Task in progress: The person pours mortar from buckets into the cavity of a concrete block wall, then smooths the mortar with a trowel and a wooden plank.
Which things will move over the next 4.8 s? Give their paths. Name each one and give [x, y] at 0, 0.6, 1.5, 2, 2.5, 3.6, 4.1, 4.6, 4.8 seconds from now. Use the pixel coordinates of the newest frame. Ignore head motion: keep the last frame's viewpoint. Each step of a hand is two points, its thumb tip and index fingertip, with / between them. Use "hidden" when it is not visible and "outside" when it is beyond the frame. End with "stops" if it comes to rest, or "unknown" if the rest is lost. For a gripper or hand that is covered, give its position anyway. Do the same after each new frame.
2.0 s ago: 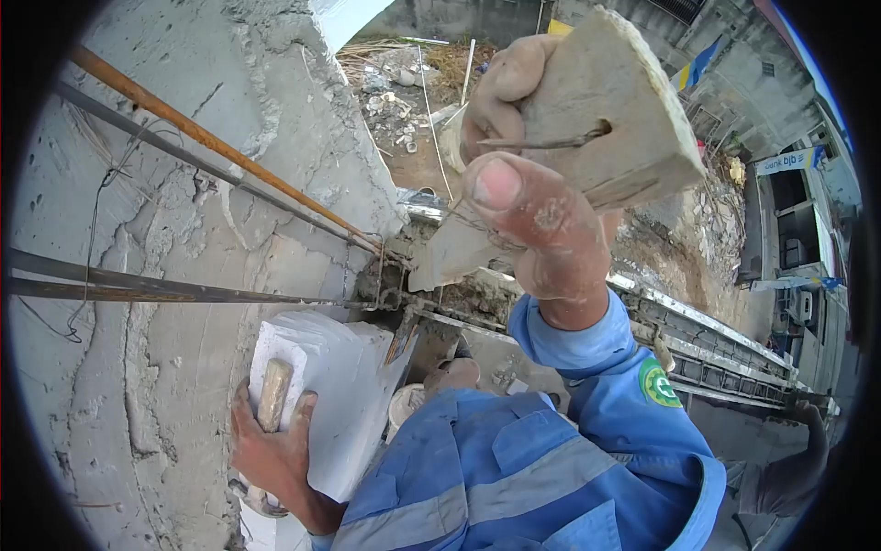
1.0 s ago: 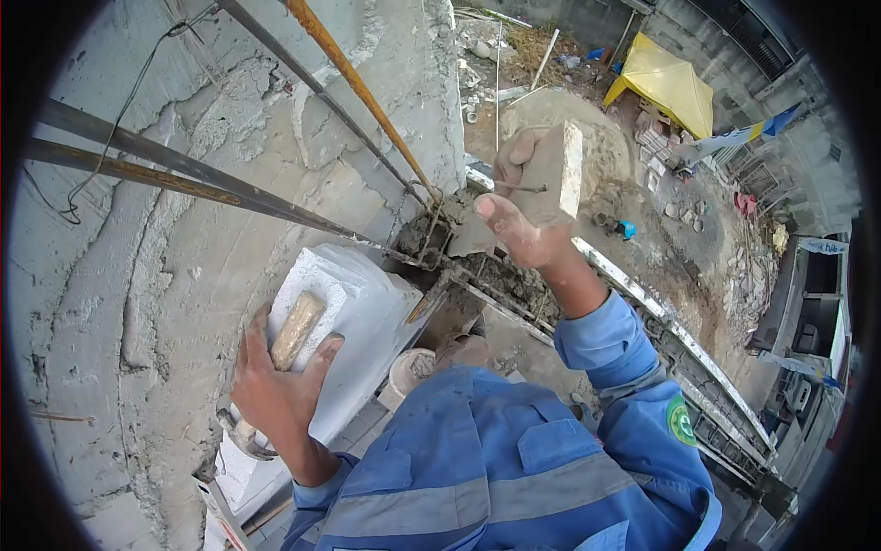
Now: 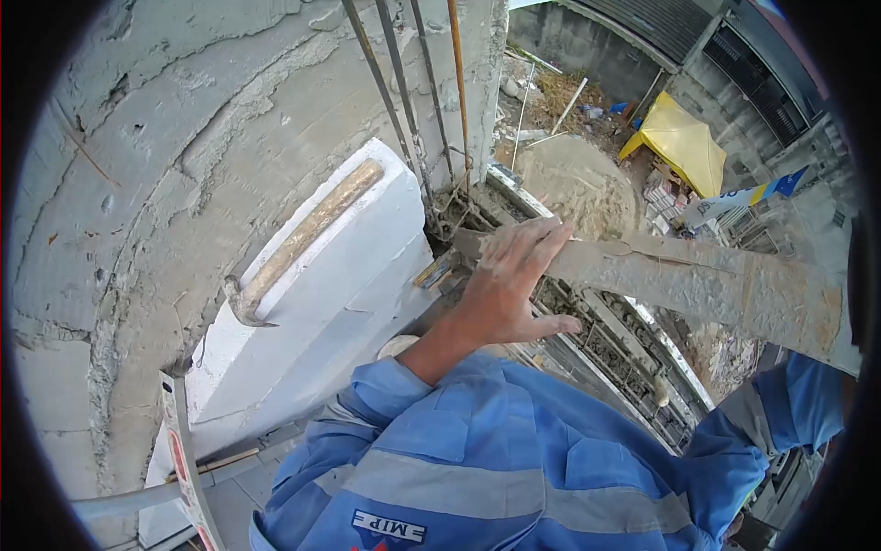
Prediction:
long wooden plank: [647, 271] [413, 386] [231, 411] [219, 340] stops
mortar bucket with wire handle: hidden hidden hidden [575, 490] [575, 490] [561, 521] [637, 492] [642, 440] [631, 390]
left hand: [572, 310]/[561, 233] [417, 534]/[359, 485] outside [500, 355]/[489, 324] [578, 352]/[596, 339] [570, 373]/[592, 348] [534, 385]/[535, 367] [613, 370]/[615, 391] [592, 313]/[616, 326]

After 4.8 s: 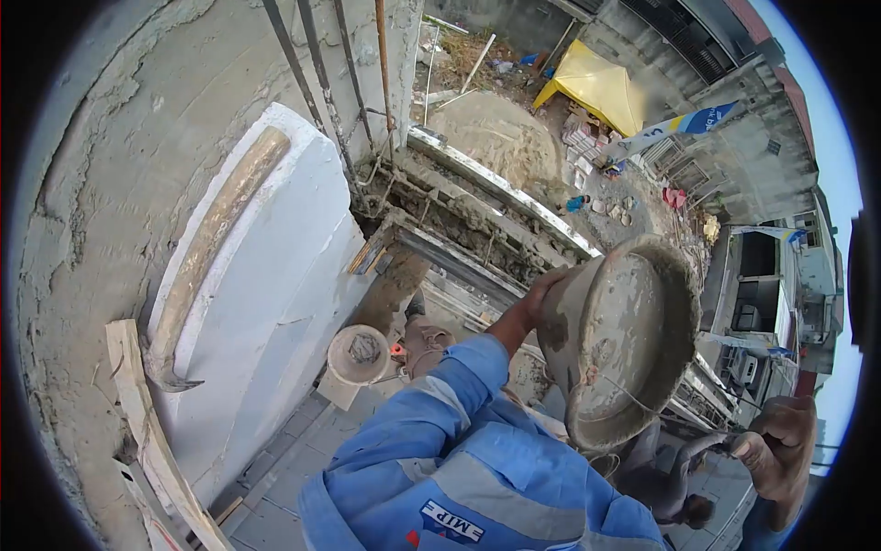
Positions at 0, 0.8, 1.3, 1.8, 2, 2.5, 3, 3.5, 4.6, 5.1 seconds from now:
mortar bucket with wire handle: [619, 344] [437, 201] [444, 186] [449, 163] [447, 170] [441, 165] [425, 154] [440, 142] [446, 151] [467, 171]
left hand: [557, 270]/[584, 278] [415, 263]/[436, 249] [401, 236]/[400, 240] [397, 235]/[396, 235] [396, 241]/[398, 242] [378, 250]/[405, 245] unknown
right hand: [728, 461]/[757, 439] [456, 176]/[478, 138] [491, 125]/[490, 129] [493, 102]/[460, 130] [496, 134]/[478, 152] [474, 149]/[450, 160] [423, 117]/[406, 138] [437, 117]/[420, 139] [437, 129]/[435, 145] [511, 156]/[482, 146]

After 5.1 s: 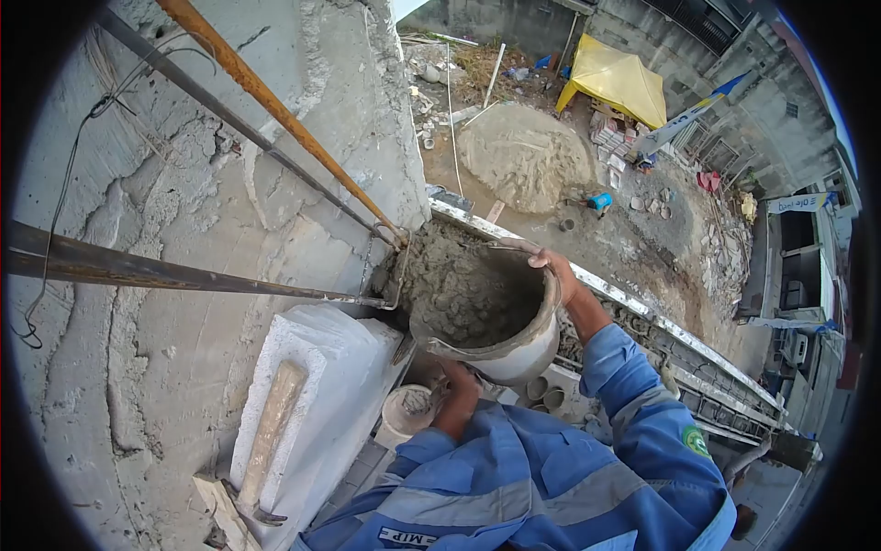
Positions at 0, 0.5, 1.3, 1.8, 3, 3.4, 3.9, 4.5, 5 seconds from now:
mortar bucket with wire handle: [485, 313] [544, 352] [534, 393] [511, 400] [516, 383] [515, 383] [538, 381] [566, 399] [518, 391]
wooden-handled trowel: [668, 373] [668, 373] [639, 309] [464, 266] [480, 252] [469, 273] [616, 314] [574, 407] [589, 396]
left hand: [432, 347]/[444, 330] [502, 370]/[488, 339] [497, 427]/[486, 408] [479, 435]/[467, 420] [477, 427]/[459, 408] [481, 424]/[470, 413] [515, 412]/[500, 378] [561, 418]/[571, 385] [479, 425]/[466, 406]
right hand: [533, 264]/[503, 247] [593, 382]/[594, 341] [666, 369]/[661, 347] [490, 273]/[469, 265] [495, 274]/[498, 255] [501, 292]/[496, 269] [636, 353]/[641, 320] [590, 433]/[585, 422] [596, 445]/[591, 425]

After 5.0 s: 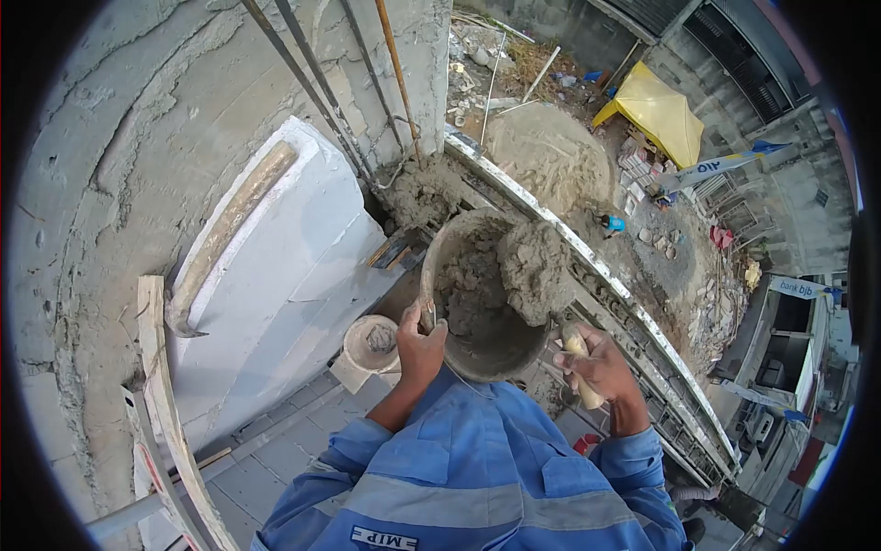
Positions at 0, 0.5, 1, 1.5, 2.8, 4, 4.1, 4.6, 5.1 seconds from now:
mortar bucket with wire handle: [485, 296] [399, 345] [437, 319] [515, 280] [405, 326] [522, 274] [523, 272] [480, 255] [396, 315]
wooden-handled trowel: [556, 310] [473, 217] [523, 296] [537, 276] [509, 239] [522, 303] [519, 301] [511, 273] [505, 253]
left hand: [437, 322]/[429, 298] [384, 363]/[373, 338] [407, 329]/[404, 296] [491, 280]/[505, 251] [373, 348]/[361, 325] [492, 292]/[513, 272] [492, 296]/[510, 277] [425, 266]/[421, 237] [358, 337]/[349, 310]
right hand: [555, 362]/[553, 342] [479, 267]/[493, 239] [554, 345]/[548, 313] [555, 310]/[555, 295] [511, 293]/[524, 261] [527, 311]/[532, 310] [505, 321]/[510, 320] [503, 328]/[500, 312] [500, 306]/[515, 282]

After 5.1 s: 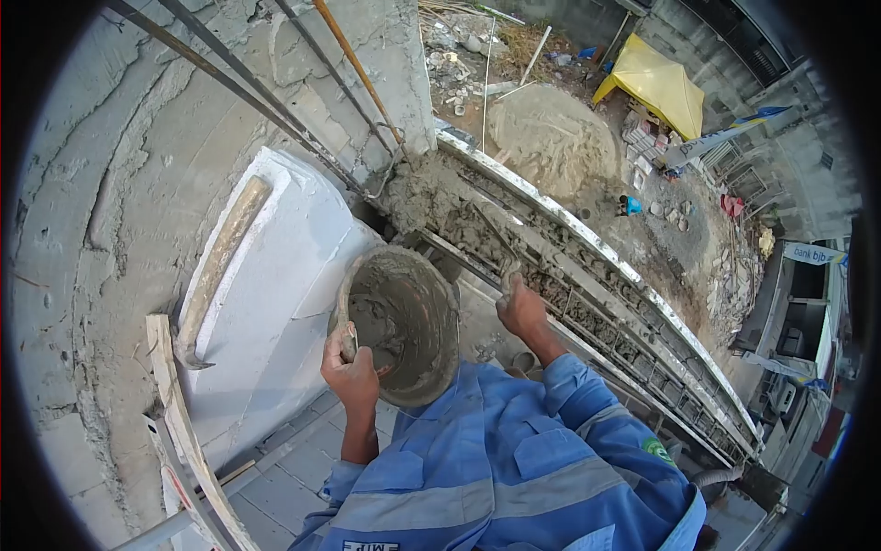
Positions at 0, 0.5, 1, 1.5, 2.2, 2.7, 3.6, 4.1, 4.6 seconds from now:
mortar bucket with wire handle: [396, 325] [479, 258] [494, 253] [496, 267] [481, 253] [444, 325] [441, 318] [463, 298] [462, 304]
wooden-handled trowel: [505, 249] [525, 228] [501, 241] [543, 252] [476, 294] [565, 312] [499, 303] [451, 300] [468, 312]
left hand: [361, 350]/[350, 325] [426, 275]/[426, 242] [457, 260]/[464, 233] [477, 289]/[487, 263] [450, 294]/[455, 254] [399, 354]/[387, 327] [401, 341]/[393, 320] [428, 315]/[431, 282] [430, 316]/[433, 284]
right hand: [504, 304]/[518, 278] [533, 284]/[537, 267] [511, 288]/[513, 280] [533, 292]/[541, 288] [475, 332]/[465, 326] [533, 393]/[527, 364] [526, 355]/[526, 324] [465, 335]/[469, 329] [477, 343]/[479, 332]

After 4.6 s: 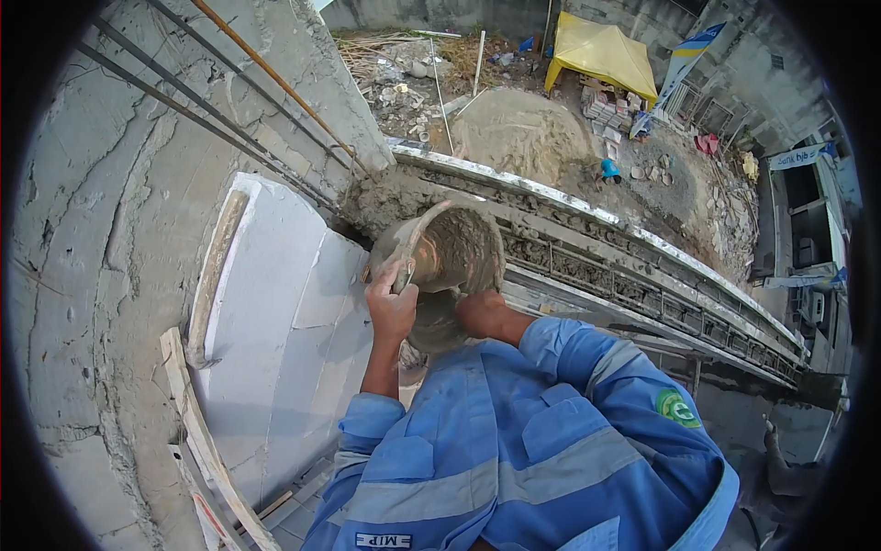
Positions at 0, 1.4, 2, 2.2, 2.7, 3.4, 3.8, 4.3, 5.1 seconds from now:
long wooden plank: [207, 448] [207, 448] [207, 448] [207, 448] [207, 448] [207, 448] [207, 448] [207, 448] [244, 507]
mortar bucket with wire handle: [438, 273] [406, 289] [414, 264] [461, 235] [606, 333] [604, 84] [569, 132] hidden hidden
wooden-handled trowel: [452, 287] [508, 173] [528, 233] [617, 301] [621, 326] [626, 361] [657, 266] [645, 242] hidden
left hand: [406, 285]/[402, 256] [368, 320]/[354, 299] [366, 298]/[357, 271] [397, 250]/[398, 215] [591, 287]/[606, 279] [494, 220]/[489, 222] [389, 296]/[386, 295] [392, 321]/[382, 314] [258, 527]/[233, 537]
right hand: [468, 312]/[469, 303] [494, 270]/[503, 234] [516, 285]/[529, 266] [583, 336]/[602, 326] [558, 451]/[559, 450] [594, 382]/[615, 380] [656, 273]/[657, 270] [636, 247]/[654, 239] [403, 304]/[396, 288]

